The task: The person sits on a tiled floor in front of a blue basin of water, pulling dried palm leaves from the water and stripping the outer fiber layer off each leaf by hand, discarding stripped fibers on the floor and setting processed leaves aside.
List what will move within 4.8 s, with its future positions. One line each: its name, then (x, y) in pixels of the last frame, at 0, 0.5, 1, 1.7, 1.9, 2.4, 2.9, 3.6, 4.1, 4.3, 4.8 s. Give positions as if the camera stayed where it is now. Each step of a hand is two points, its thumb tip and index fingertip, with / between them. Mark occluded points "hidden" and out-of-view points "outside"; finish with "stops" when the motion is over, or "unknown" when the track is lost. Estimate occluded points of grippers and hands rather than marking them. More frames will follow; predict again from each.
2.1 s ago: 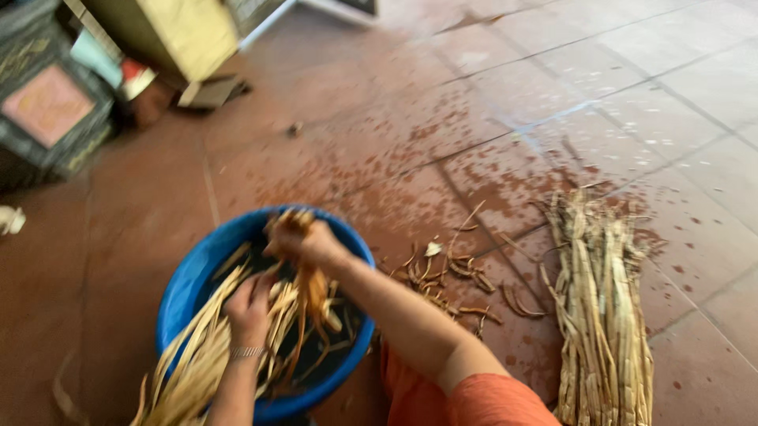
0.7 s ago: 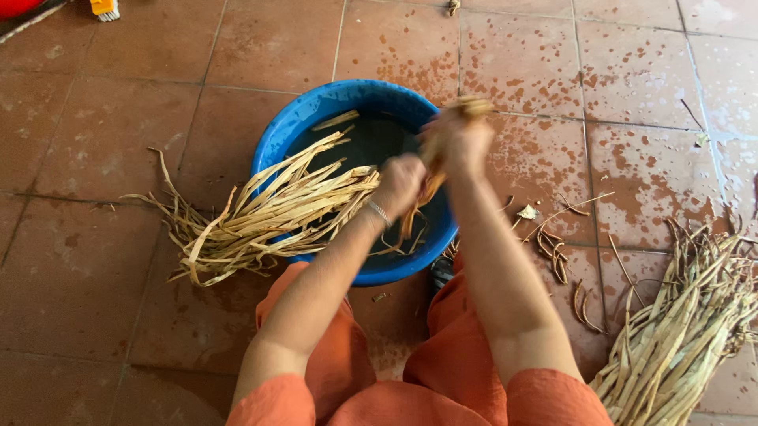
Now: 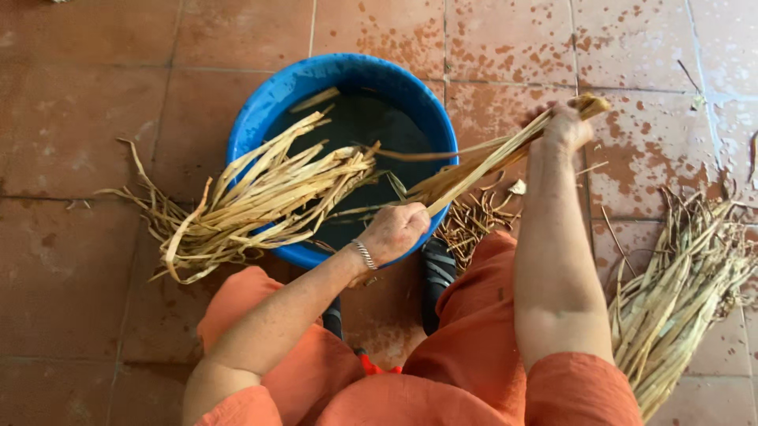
thick bundle of palm leaves: (497, 156) (529, 163) (542, 165) (457, 149) (449, 155) (427, 147) (406, 147) (389, 147) (390, 144) (399, 151) (417, 147)
left hand: (424, 215)/(420, 226) (387, 249)/(382, 257) (330, 265)/(327, 280) (338, 188)/(334, 185) (337, 165)/(337, 163) (391, 181)/(392, 158) (381, 115)/(389, 119) (374, 110)/(372, 116) (381, 112)/(380, 124) (387, 114)/(389, 131) (416, 115)/(419, 128)
right hand: (559, 103)/(565, 105) (604, 121)/(605, 120) (668, 120)/(660, 118) (448, 119)/(448, 119) (444, 111)/(449, 114) (423, 93)/(422, 88) (388, 103)/(386, 96) (371, 100)/(365, 98) (387, 91)/(379, 88) (388, 92)/(380, 93) (417, 84)/(419, 83)

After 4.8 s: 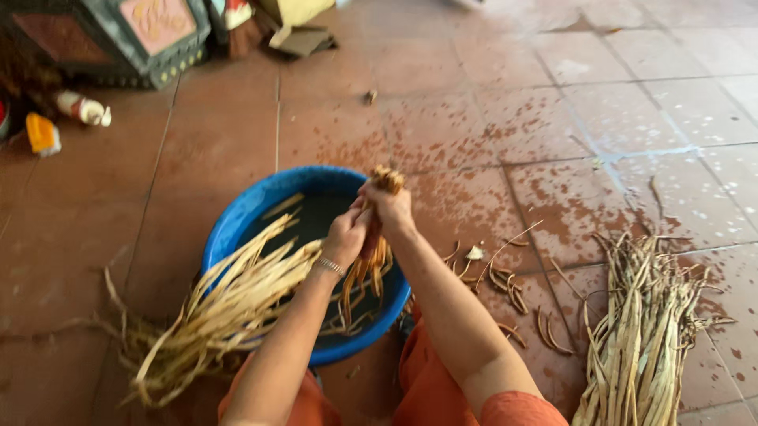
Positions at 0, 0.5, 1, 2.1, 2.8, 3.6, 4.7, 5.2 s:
thick bundle of palm leaves: (374, 234) (401, 223) (428, 231) (465, 219) (405, 229) (385, 227) (356, 238) (368, 234)
left hand: (369, 210)/(373, 219) (381, 247)/(385, 255) (384, 276)/(379, 286) (301, 322)/(311, 304) (325, 246)/(324, 240) (324, 233)/(315, 221) (338, 204)/(343, 220) (352, 217)/(362, 228)
right hand: (365, 187)/(367, 185) (417, 173)/(419, 173) (468, 180)/(463, 182) (538, 159)/(530, 159) (386, 198)/(396, 192) (364, 196)/(366, 194) (341, 193)/(332, 192) (359, 182)/(355, 186)

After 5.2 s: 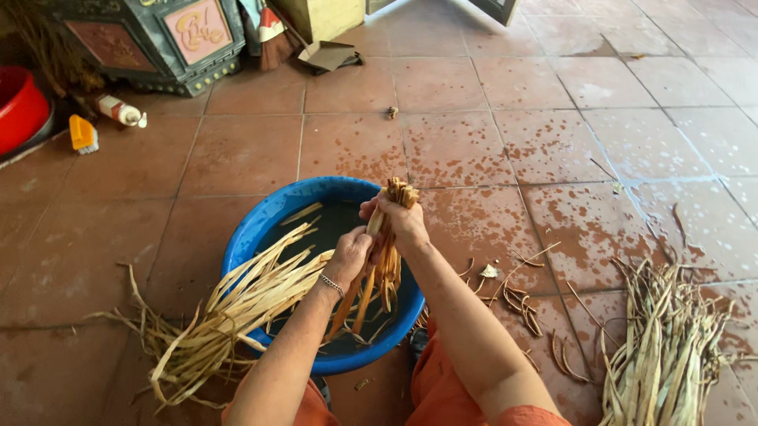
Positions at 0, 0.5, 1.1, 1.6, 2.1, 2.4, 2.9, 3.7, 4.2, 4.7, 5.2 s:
thick bundle of palm leaves: (386, 246) (397, 251) (438, 246) (477, 256) (488, 260) (498, 227) (466, 194) (362, 339) (380, 323) (402, 198) (416, 144)
left hand: (371, 229)/(380, 241) (387, 239)/(397, 253) (407, 280)/(408, 298) (383, 319)/(378, 338) (308, 342)/(308, 340) (376, 329)/(356, 258) (362, 279)/(357, 267) (302, 329)/(298, 327) (308, 341)/(308, 329) (343, 294)/(336, 290) (290, 181)/(298, 188)
right hand: (380, 195)/(375, 198) (396, 193)/(394, 198) (467, 190)/(469, 192) (535, 203)/(535, 203) (584, 197)/(578, 198) (535, 176)/(534, 168) (533, 132)/(530, 132) (367, 293)/(379, 281) (382, 254)/(391, 248) (408, 146)/(422, 134) (522, 116)/(522, 106)

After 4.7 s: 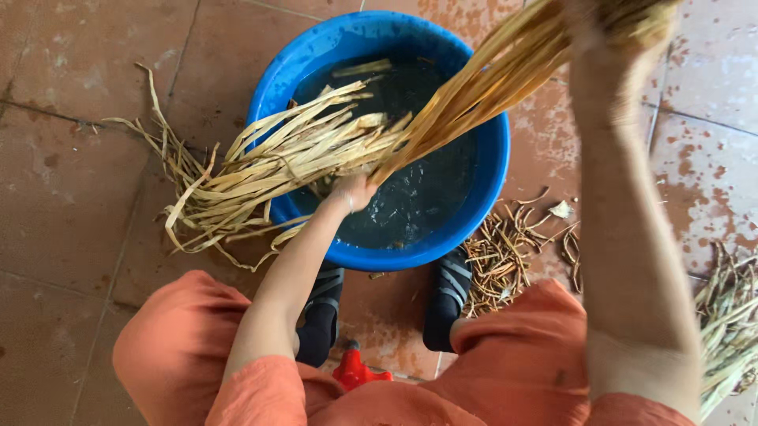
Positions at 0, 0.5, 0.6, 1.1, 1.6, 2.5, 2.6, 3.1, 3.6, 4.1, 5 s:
thick bundle of palm leaves: (497, 83) outside (557, 26) (446, 173) outside outside outside outside hidden hidden hidden
left hand: (379, 182)/(373, 173) (349, 11)/(359, 27) (377, 56)/(354, 38) (287, 147)/(291, 126) outside (357, 143)/(361, 137) (356, 147)/(361, 142) (364, 169)/(367, 162) (291, 153)/(295, 147) (323, 234)/(313, 218) (417, 205)/(411, 202)
right hand: (572, 1)/outside outside (742, 23)/outside (565, 155)/(572, 154) outside outside outside outside (659, 285)/(677, 271) (410, 215)/(416, 192) (435, 155)/(436, 170)

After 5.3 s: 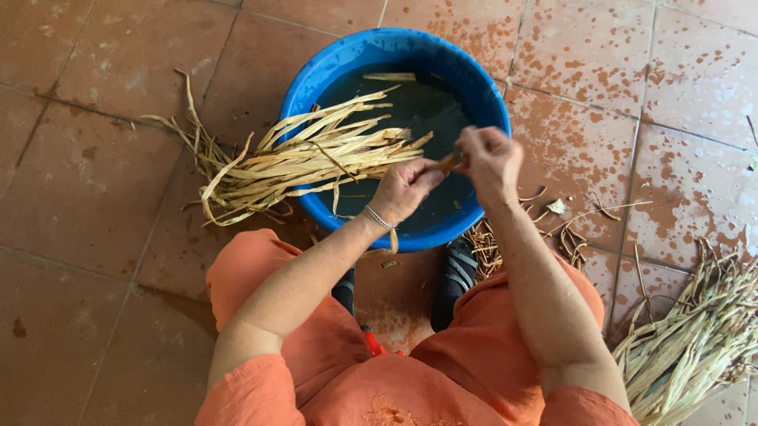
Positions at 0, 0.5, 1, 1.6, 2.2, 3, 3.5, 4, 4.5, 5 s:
thin bunch of palm leaves: (438, 169) (444, 171) (469, 160) (484, 156) (541, 165) (525, 212) (545, 201) (427, 184) (464, 176) (481, 181)
left hand: (441, 174)/(445, 175) (448, 170)/(455, 167) (476, 152)/(476, 175) (487, 150)/(486, 176) (503, 193)/(494, 204) (439, 241)/(431, 244) (381, 220)/(375, 225) (373, 164)/(374, 161) (414, 139)/(412, 144) (482, 142)/(482, 153)
right hand: (472, 130)/(466, 141) (504, 160)/(508, 148) (488, 124)/(482, 139) (506, 112)/(489, 129) (604, 104)/(591, 111) (683, 155)/(674, 154) (732, 167)/(718, 160) (447, 180)/(444, 173) (485, 138)/(476, 144) (496, 132)/(482, 128)

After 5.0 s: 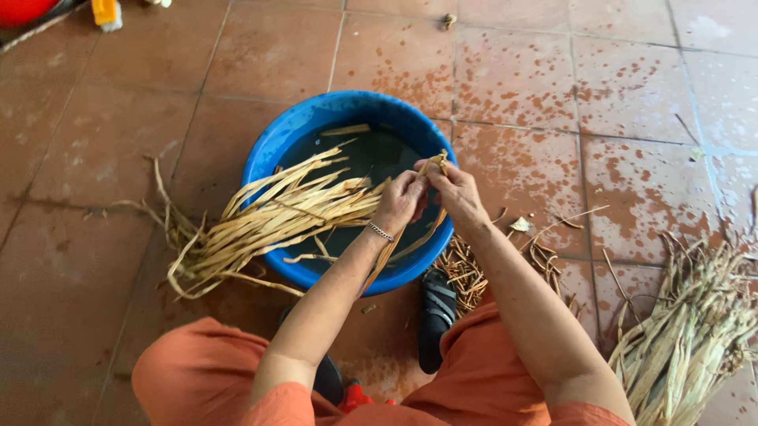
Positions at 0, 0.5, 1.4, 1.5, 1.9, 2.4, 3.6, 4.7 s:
thin bunch of palm leaves: (431, 213) (415, 238) (439, 211) (445, 209) (459, 216) (475, 221) (392, 224) (388, 200)
left hand: (424, 178)/(428, 188) (433, 184)/(432, 206) (439, 220)/(445, 233) (438, 225)/(441, 242) (416, 262)/(413, 274) (396, 279)/(388, 285) (326, 219)/(325, 204) (349, 179)/(354, 179)
right hand: (432, 167)/(421, 166) (441, 162)/(427, 172) (482, 137)/(476, 143) (488, 132)/(485, 138) (534, 136)/(528, 139) (584, 148)/(578, 147) (388, 190)/(382, 195) (381, 143)/(381, 147)

